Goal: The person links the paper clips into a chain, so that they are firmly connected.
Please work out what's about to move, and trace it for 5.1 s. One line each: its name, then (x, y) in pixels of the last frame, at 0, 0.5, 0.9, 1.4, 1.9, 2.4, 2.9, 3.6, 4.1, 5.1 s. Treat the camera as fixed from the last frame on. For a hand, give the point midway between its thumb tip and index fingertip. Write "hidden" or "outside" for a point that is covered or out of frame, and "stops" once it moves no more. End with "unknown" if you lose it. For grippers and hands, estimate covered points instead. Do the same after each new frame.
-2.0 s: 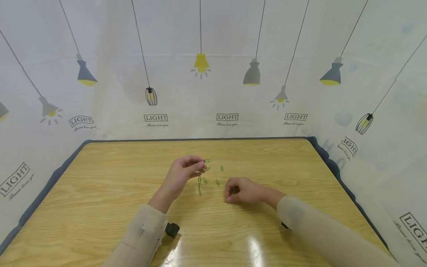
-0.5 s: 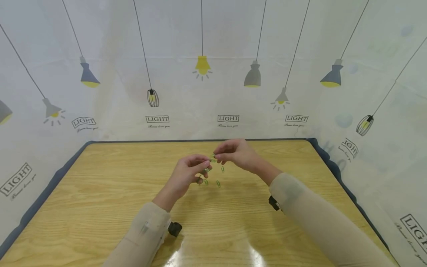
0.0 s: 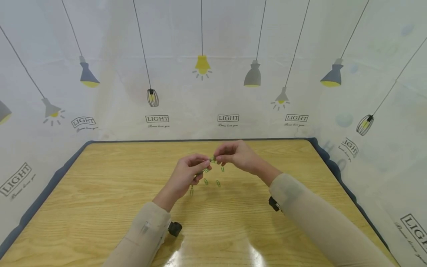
green paper clip chain: (193, 187) (193, 187) (193, 186) (215, 175) (212, 175) (205, 184) (202, 186) stops
green paper clip: (214, 158) (215, 159) (216, 159) (216, 157) (216, 157) (215, 162) (210, 165) hidden hidden hidden
green paper clip: (223, 169) (223, 169) (223, 169) (223, 169) (223, 169) (223, 169) (223, 169) (222, 170) (220, 171) (218, 160)
left hand: (211, 160) (211, 160) (210, 160) (215, 161) (215, 159) (212, 165) (208, 168) (209, 170) stops
right hand: (216, 157) (217, 157) (220, 157) (219, 155) (218, 156) (221, 158) (222, 166) (222, 169) (224, 170) (220, 159)

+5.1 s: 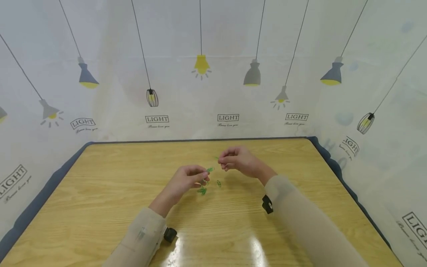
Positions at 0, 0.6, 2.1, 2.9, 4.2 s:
green paper clip: (218, 160) (213, 170) (214, 170) (213, 173) (213, 174)
right hand: (220, 159) (214, 167) (218, 167) (215, 169) (218, 174)

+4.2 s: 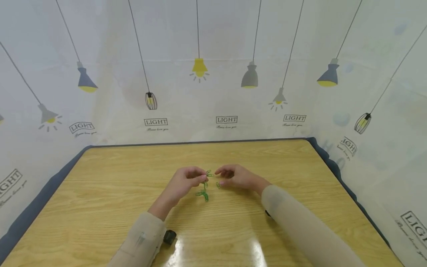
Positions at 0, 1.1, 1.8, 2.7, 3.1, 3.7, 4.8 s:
green paper clip: (218, 185) (219, 186) hidden (210, 173) stops
right hand: (217, 176) (221, 183) (222, 180) (211, 171) (209, 173) (212, 175) (214, 174)

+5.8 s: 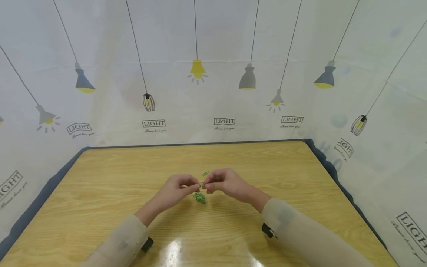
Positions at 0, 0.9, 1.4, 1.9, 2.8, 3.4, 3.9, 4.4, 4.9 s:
green paper clip: (202, 185) (191, 190) hidden hidden hidden hidden hidden hidden hidden
green paper clip: (206, 174) (206, 174) (206, 174) (205, 176) (206, 178) (205, 175) (204, 173) (199, 183) (200, 188)
left hand: (202, 184) (190, 187) (191, 187) (191, 187) (196, 190) (194, 189) (197, 186) stops
right hand: (206, 183) (207, 170) (207, 172) (208, 174) (209, 176) (207, 167) (205, 170) (201, 179) (204, 183)

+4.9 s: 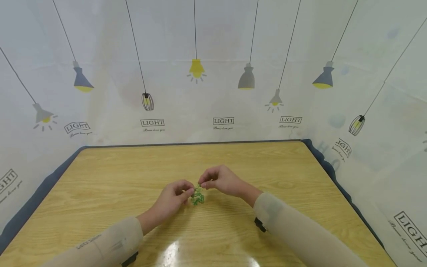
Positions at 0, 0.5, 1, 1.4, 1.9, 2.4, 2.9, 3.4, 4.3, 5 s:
left hand: (197, 187) (197, 188) (197, 190) (201, 194) (204, 190) (202, 188) (202, 186) (199, 185) (197, 188) (199, 177)
right hand: (202, 182) (202, 184) (207, 184) (208, 185) (208, 185) (207, 184) (207, 175) (204, 175) (203, 183) (203, 187)

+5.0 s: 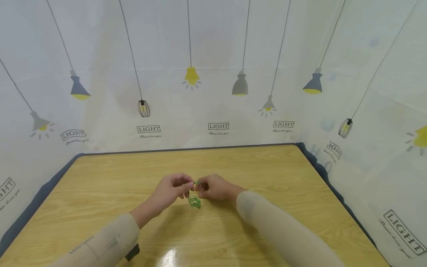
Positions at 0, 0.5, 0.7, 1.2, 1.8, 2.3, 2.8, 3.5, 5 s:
green paper clip chain: (194, 200) (194, 199) (194, 199) (196, 201) (198, 202) (203, 205) (204, 205) (203, 205) (203, 202)
green paper clip: (199, 188) (204, 176) (206, 171) (220, 171) (212, 181) (215, 182) (214, 183) (213, 183) (219, 178)
left hand: (195, 181) (195, 177) (198, 178) (202, 181) (206, 183) (211, 184) stops
right hand: (200, 191) (204, 185) (207, 170) (222, 167) (217, 177) (218, 179) (217, 179) (217, 179) (223, 174)

